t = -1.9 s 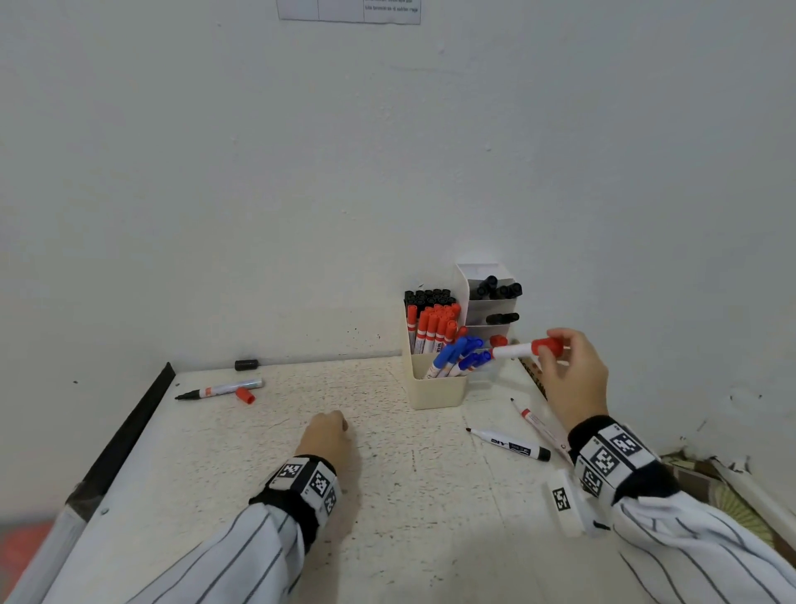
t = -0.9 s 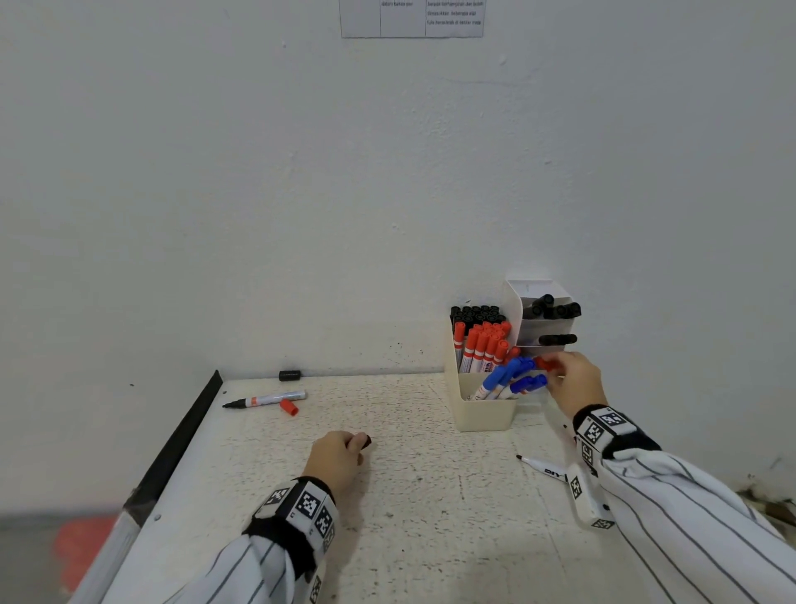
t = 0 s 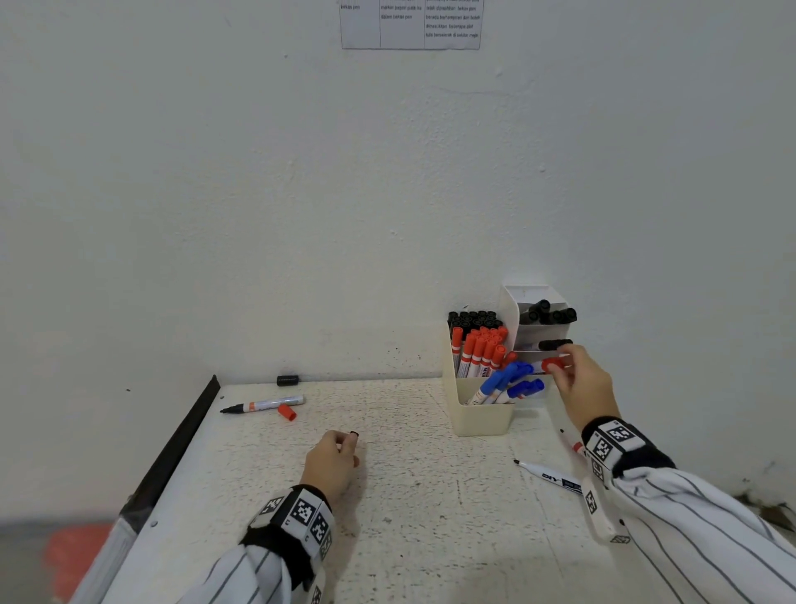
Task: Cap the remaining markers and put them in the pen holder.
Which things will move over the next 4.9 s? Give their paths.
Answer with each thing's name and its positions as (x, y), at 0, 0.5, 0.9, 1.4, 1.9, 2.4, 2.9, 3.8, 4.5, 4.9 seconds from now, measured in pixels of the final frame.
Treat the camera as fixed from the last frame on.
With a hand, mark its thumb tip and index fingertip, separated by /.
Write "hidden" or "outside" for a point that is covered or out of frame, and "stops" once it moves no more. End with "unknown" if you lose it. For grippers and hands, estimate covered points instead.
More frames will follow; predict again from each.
black marker with orange label: (264, 405) (264, 405) (264, 405) (264, 405) (264, 405) (266, 402) (342, 381) (350, 483) (397, 497) (536, 451)
black marker cap: (353, 436) (352, 439) (338, 442) (307, 465) (256, 472) (224, 469) (255, 456) (316, 479) (379, 492) (518, 426)
bunch of blue-capped markers: (509, 384) (505, 384) (479, 387) stops
left hand: (352, 429)/(351, 439) (348, 432)/(349, 442) (337, 439)/(336, 445) (294, 448)/(302, 442) (239, 454)/(249, 447) (209, 452)/(210, 450) (239, 445)/(240, 435) (299, 456)/(300, 482) (371, 453)/(369, 489) (498, 465)/(500, 472)
right hand: (554, 366)/(556, 356) (527, 399)/(517, 374) (480, 394)/(471, 371) (472, 393)/(464, 379) (385, 370)/(374, 373) (300, 397)/(293, 400) (350, 382)/(358, 385) (354, 491)/(352, 476) (388, 499)/(385, 506) (528, 447)/(527, 439)

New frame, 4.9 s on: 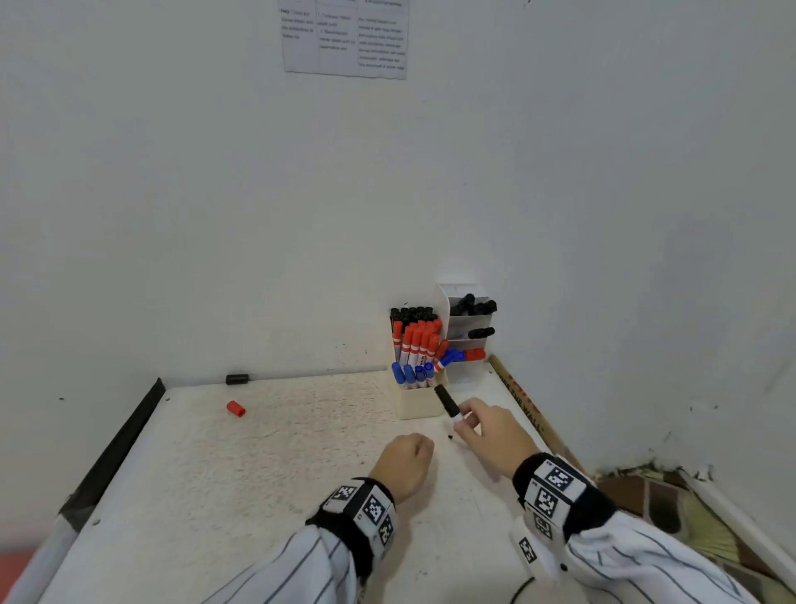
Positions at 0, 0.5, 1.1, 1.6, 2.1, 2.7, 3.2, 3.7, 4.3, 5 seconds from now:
black marker with orange label: (461, 420) (507, 369) (473, 329) (462, 333) stops
black marker cap: (446, 400) (524, 352) (481, 329) (466, 333) stops
black whiteboard marker: (484, 449) (490, 453) (398, 432) (223, 404) (189, 435) (197, 430) (254, 426) (268, 423) (295, 420) (314, 415)
black marker cap: (238, 379) (238, 379) (238, 379) (238, 379) (238, 379) (257, 374) (274, 402) (291, 403) (315, 402) (323, 406)
left hand: (431, 435)/(434, 442) (461, 451)/(476, 431) (386, 415)/(389, 417) (219, 401)/(228, 409) (178, 434)/(185, 425) (195, 432)/(199, 421) (261, 424)/(260, 407) (284, 419)/(281, 411) (306, 411)/(310, 411) (322, 408)/(321, 432)
right hand: (454, 416)/(454, 411) (510, 360)/(519, 337) (478, 329)/(480, 322) (390, 297)/(382, 296) (250, 378)/(237, 365) (244, 382)/(244, 373) (271, 410)/(260, 397) (289, 392)/(291, 396) (310, 385)/(316, 400) (328, 386)/(333, 401)

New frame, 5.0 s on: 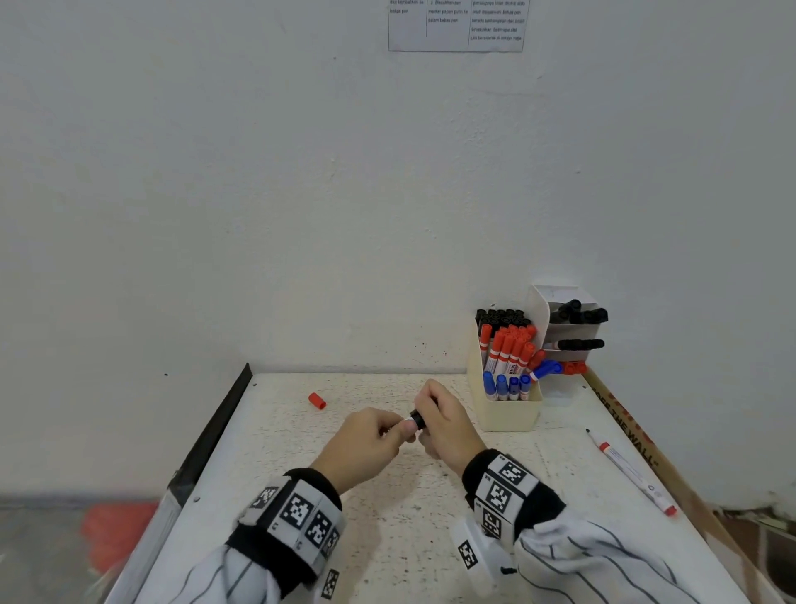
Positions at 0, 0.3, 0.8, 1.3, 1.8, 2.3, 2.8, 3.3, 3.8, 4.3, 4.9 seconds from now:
black whiteboard marker: (408, 426) (410, 425) (396, 384) (586, 319) (556, 341) stops
black marker cap: (418, 418) (418, 418) (420, 367) (610, 314) (563, 343) stops
red marker cap: (317, 401) (317, 401) (317, 401) (328, 412) (340, 424) (363, 432) (405, 436) (401, 464) hidden hidden (556, 301)
slim red marker: (633, 473) (633, 473) (633, 473) (633, 473) (615, 462) (605, 455) (493, 450) (443, 476) (433, 476) (457, 449) (557, 312)
left hand: (413, 418)/(411, 444) (413, 407)/(417, 438) (349, 392)/(355, 397) (325, 411)/(330, 408) (354, 423)/(347, 420) (367, 434)/(369, 433) (411, 445)/(413, 426) (408, 463)/(419, 447) (415, 441)/(407, 469) (445, 409)/(441, 451) (497, 394)/(493, 357)
right hand: (418, 393)/(425, 411) (416, 394)/(422, 412) (412, 365)/(409, 361) (607, 315)/(609, 301) (566, 345)/(563, 336) (612, 460)/(605, 449) (483, 448)/(474, 438) (435, 471)/(427, 462) (420, 475)/(420, 484) (440, 451)/(446, 462) (545, 308)/(545, 300)

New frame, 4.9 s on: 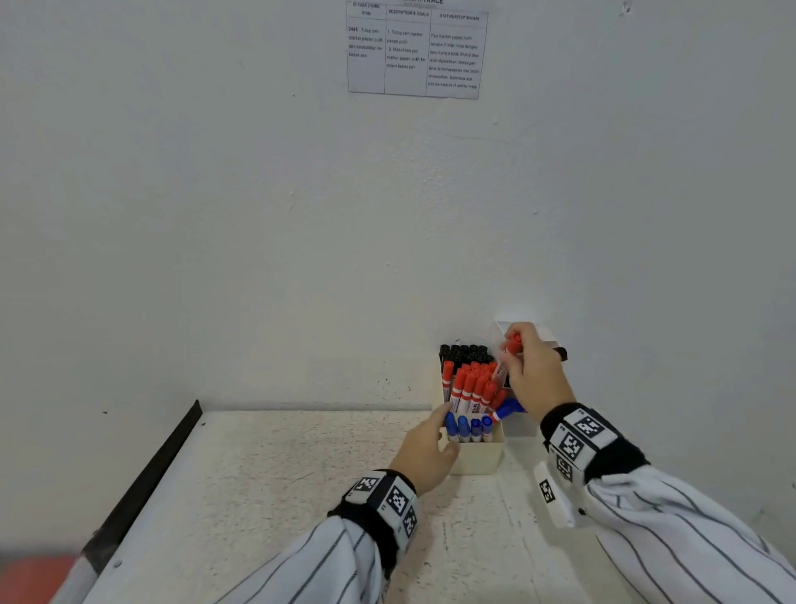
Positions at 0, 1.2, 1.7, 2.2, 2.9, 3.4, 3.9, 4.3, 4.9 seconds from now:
left hand: (456, 438)/(453, 397) (457, 438)/(466, 398) (454, 428)/(463, 404) (463, 432)/(456, 399) (472, 431)/(480, 408) (480, 433)/(479, 393) (458, 431)/(474, 408) (463, 436)/(471, 408) (459, 449)/(467, 413)
right hand: (503, 348)/(503, 340) (508, 407)/(500, 394) (504, 425)/(503, 399) (495, 443)/(494, 404) (495, 411)/(484, 396) (493, 422)/(488, 398) (484, 434)/(476, 411) (521, 399)/(512, 379) (518, 358)/(529, 347)

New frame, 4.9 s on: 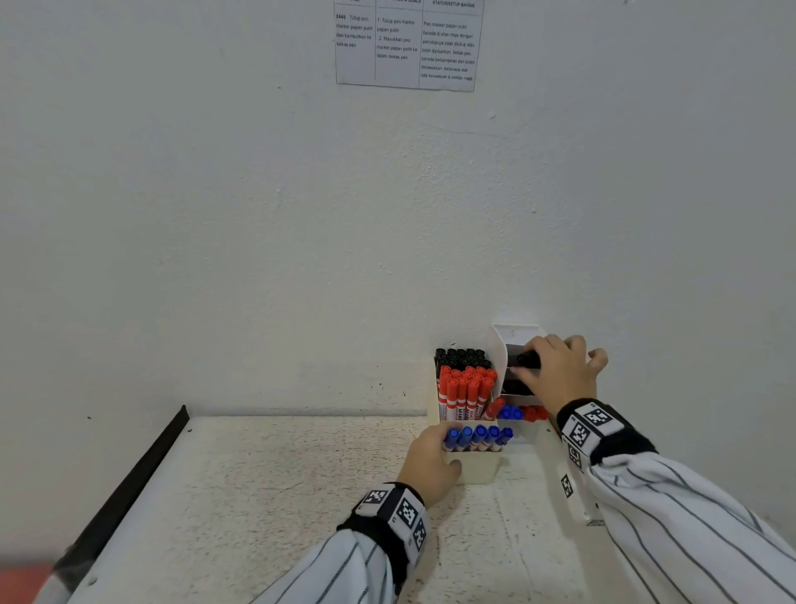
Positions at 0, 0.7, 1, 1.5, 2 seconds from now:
left hand: (454, 459)/(463, 421) (454, 439)/(462, 417) stops
right hand: (516, 363)/(528, 352) (494, 420)/(485, 416) (505, 409)/(496, 399) (522, 363)/(532, 349) (525, 376)/(531, 363)

